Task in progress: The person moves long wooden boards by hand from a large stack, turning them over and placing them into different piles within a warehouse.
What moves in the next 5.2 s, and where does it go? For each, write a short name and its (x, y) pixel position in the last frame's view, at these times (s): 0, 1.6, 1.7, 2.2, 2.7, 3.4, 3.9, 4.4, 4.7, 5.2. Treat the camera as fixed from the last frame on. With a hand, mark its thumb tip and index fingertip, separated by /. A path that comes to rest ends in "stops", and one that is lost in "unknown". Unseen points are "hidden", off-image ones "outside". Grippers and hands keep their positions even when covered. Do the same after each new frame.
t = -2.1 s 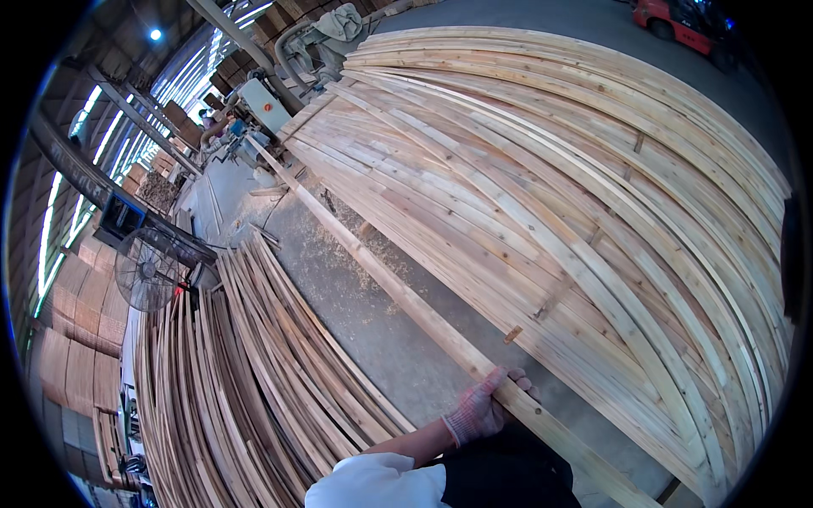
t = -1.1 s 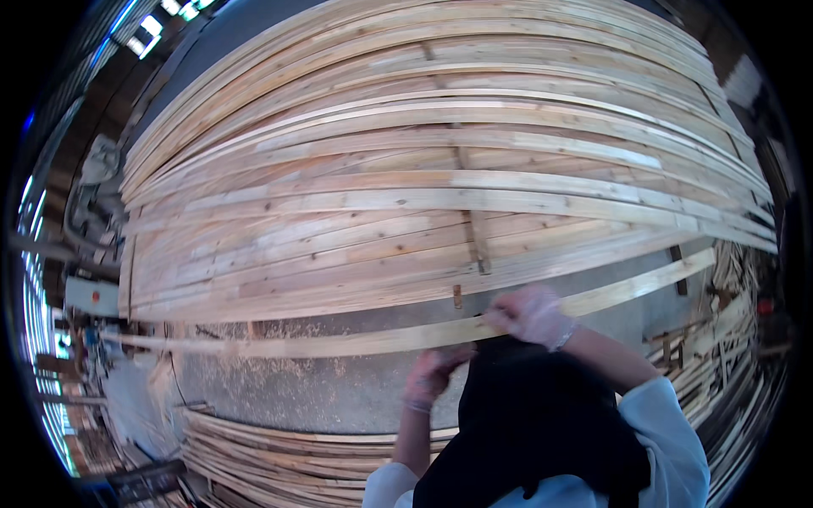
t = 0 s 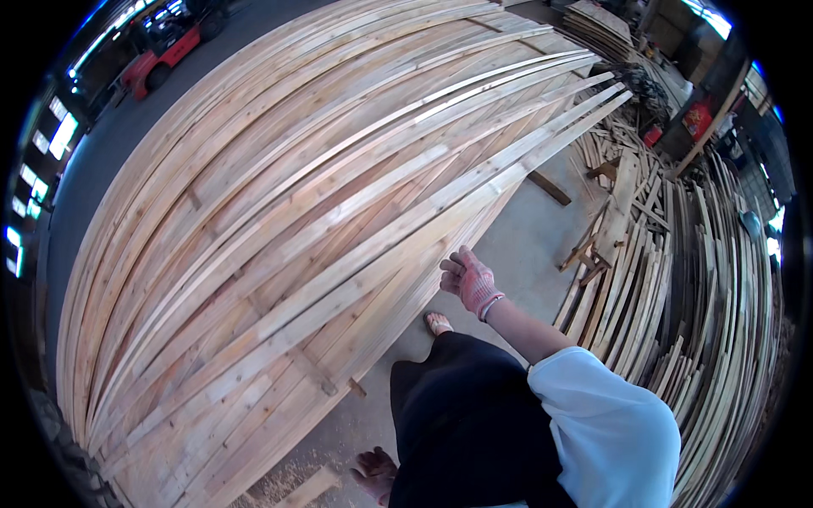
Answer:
long pale wooden board: (305, 324) (357, 427) (372, 426) (411, 418) (426, 401) (425, 424) (407, 445) (318, 474) (354, 425) (351, 425)
left hand: (345, 471)/(352, 458) (313, 443)/(322, 431) (328, 446)/(336, 434) (368, 444)/(375, 431) (436, 394)/(434, 380) (366, 466)/(372, 455) (382, 445)/(399, 431) (264, 499)/(266, 493) outside/(267, 496) (338, 453)/(352, 440)
right hand: (458, 247)/(453, 259) (563, 248)/(551, 257) (565, 243)/(555, 247) (553, 221)/(546, 218) (507, 304)/(497, 313) (586, 197)/(565, 194) (602, 186)/(583, 180) (537, 201)/(524, 191) (454, 293)/(443, 300) (404, 422)/(408, 415)

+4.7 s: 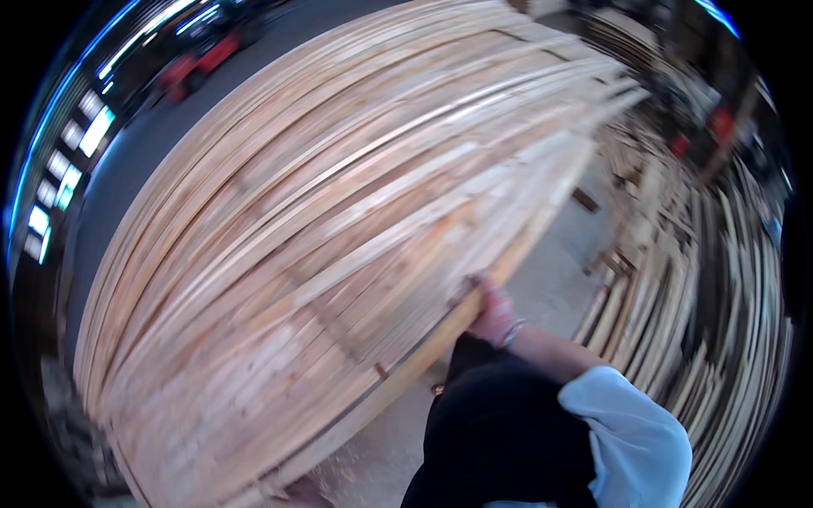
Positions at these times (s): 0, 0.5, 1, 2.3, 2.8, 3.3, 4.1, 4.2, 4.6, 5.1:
long pale wooden board: (375, 400) (373, 403) (361, 423) hidden hidden hidden hidden hidden hidden hidden
long bowed wooden board: (318, 284) (318, 284) (318, 284) (389, 246) (418, 241) (399, 325) (425, 348) (427, 346) (488, 372) (468, 431)
left hand: (269, 486)/(274, 465) (354, 425)/(370, 415) (341, 439)/(350, 427) (375, 368)/(390, 358) (375, 362)/(392, 352) (389, 365)/(387, 352) (421, 359)/(424, 353) (423, 361)/(422, 348) (485, 366)/(481, 358) (441, 459)/(444, 445)
right hand: (481, 271)/(471, 278) (424, 399)/(429, 395) (470, 297)/(468, 297) (515, 159)/(528, 174) (509, 198)/(522, 200) (585, 207)/(578, 213) (558, 192)/(558, 193) (560, 187)/(560, 187) (598, 192)/(598, 186) (600, 217)/(592, 216)

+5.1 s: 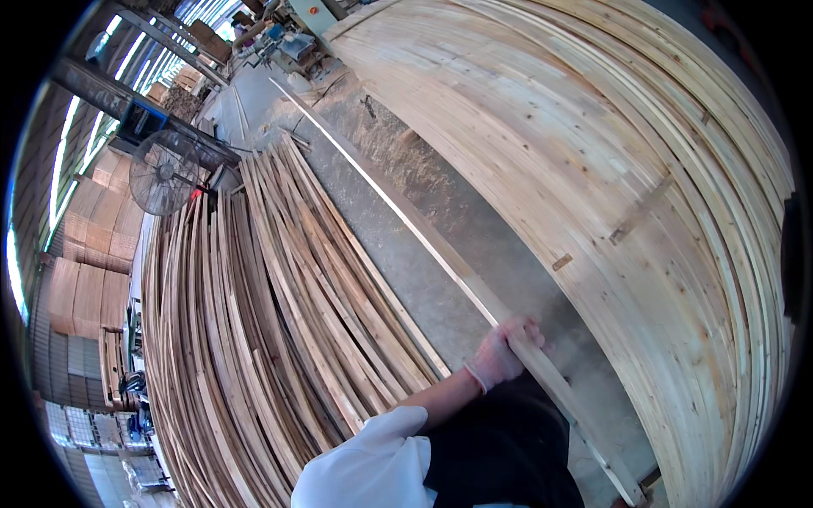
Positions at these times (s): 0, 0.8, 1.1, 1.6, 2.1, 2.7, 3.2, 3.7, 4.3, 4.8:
long bowed wooden board: (521, 345) (360, 253) (315, 188) (138, 386) hidden hidden hidden hidden hidden hidden
long pale wooden board: (673, 171) (673, 171) (673, 171) (673, 171) (673, 171) (673, 171) (673, 171) (677, 183) (628, 288) (614, 328)
left hand: (519, 316)/(532, 320) (380, 263)/(343, 209) (316, 178)/(287, 158) (136, 374)/(131, 370) (394, 378)/(399, 383) (591, 300)/(594, 308) (602, 312)/(604, 320) (590, 272)/(599, 277) (632, 288)/(641, 305) (619, 310)/(623, 322)
right hand: (650, 497)/(650, 490) (413, 307)/(421, 268) (328, 237)/(336, 187) (524, 318)/(525, 319) (559, 402)/(558, 405) (585, 437)/(582, 435) (700, 399)/(709, 391) (728, 363)/(736, 357) (662, 464)/(675, 451) (646, 483)/(658, 482)

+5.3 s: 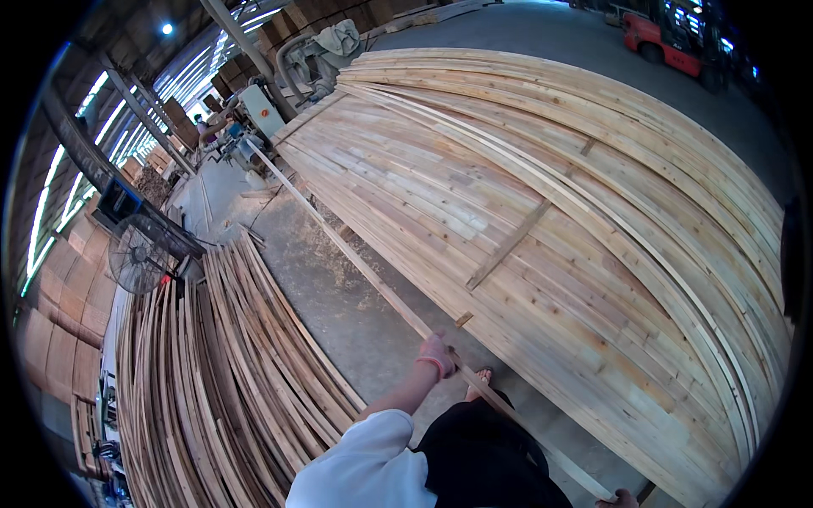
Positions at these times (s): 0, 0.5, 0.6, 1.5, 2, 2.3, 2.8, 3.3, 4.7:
long pale wooden board: (451, 357) (490, 388) (485, 380) (426, 300) (396, 284) (379, 258) (330, 221) (307, 161) hidden
long pale wooden board: (572, 183) (572, 183) (572, 183) (572, 183) (572, 183) (572, 183) (572, 183) (573, 197) (569, 205)
left hand: (440, 329)/(447, 336) (488, 374)/(506, 376) (479, 367)/(493, 368) (365, 252)/(377, 255) (425, 345)/(437, 349) (397, 287)/(408, 293) (359, 294)/(372, 293) (363, 342)/(371, 345) (547, 171)/(546, 175)
right hand: (603, 502)/(619, 491) (521, 424)/(536, 401) (557, 433)/(569, 417) (582, 401)/(585, 413) (432, 326)/(445, 330) (456, 330)/(469, 328) (599, 277)/(612, 271) (646, 246)/(652, 253) (638, 269)/(655, 254)

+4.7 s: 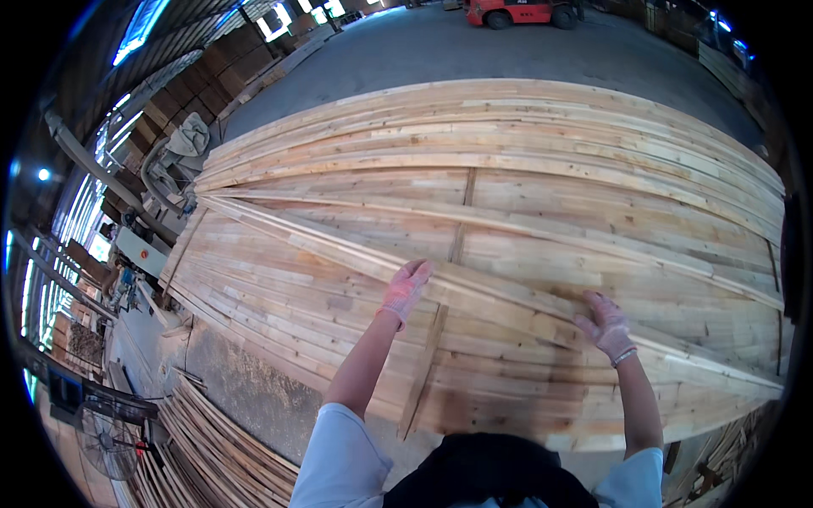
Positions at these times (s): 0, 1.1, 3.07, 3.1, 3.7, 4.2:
long knotty wooden board: (464, 302) (457, 313) (450, 401) (446, 402) (411, 446) (378, 472)
long pale wooden board: (467, 290) (463, 306) (470, 371) (468, 371) (442, 372) (442, 372)
long pale wooden board: (470, 278) (469, 296) (478, 354) (476, 354) (454, 348) (454, 348)
long pale wooden board: (480, 218) (468, 270) (478, 348) (476, 348) (457, 337) (457, 337)
left hand: (428, 264)/(429, 262) (398, 231)/(385, 234) (401, 368)/(419, 360) (399, 368)/(421, 361) (369, 419)/(383, 420) (332, 452)/(344, 454)
right hand: (578, 322)/(593, 290) (588, 310)/(609, 289) (594, 410)/(606, 403) (589, 415)/(602, 412) (532, 475)/(540, 479) (581, 497)/(589, 500)

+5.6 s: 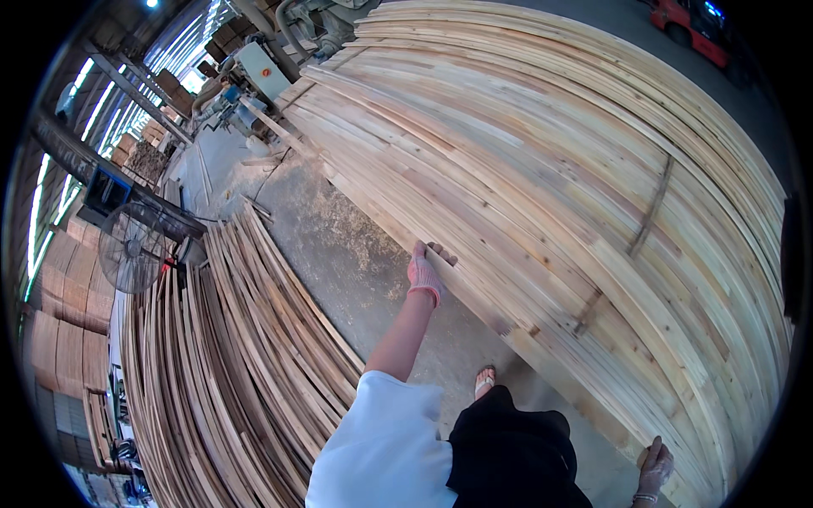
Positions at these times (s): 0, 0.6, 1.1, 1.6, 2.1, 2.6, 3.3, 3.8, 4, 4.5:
long knotty wooden board: (483, 309) (480, 314) (457, 290) (432, 276) hidden hidden hidden hidden hidden hidden
long pale wooden board: (607, 284) (607, 284) (607, 284) (607, 284) (617, 295) (606, 303) (611, 324) (584, 410) (552, 404) (522, 371)
left hand: (419, 241)/(431, 246) (488, 341)/(503, 346) (437, 277)/(447, 282) (446, 309)/(459, 312) (631, 318)/(642, 340) (635, 291)/(637, 312) (625, 310)/(630, 315) (577, 367)/(578, 359) (550, 359)/(556, 362) (521, 351)/(528, 354)
right hand: (659, 439)/(650, 453) (518, 347)/(526, 349) (559, 390)/(565, 388) (650, 386)/(664, 379) (675, 367)/(689, 360) (662, 382)/(680, 370) (655, 401)/(682, 385) (644, 473)/(643, 475) (627, 475)/(630, 480) (617, 469)/(628, 461)

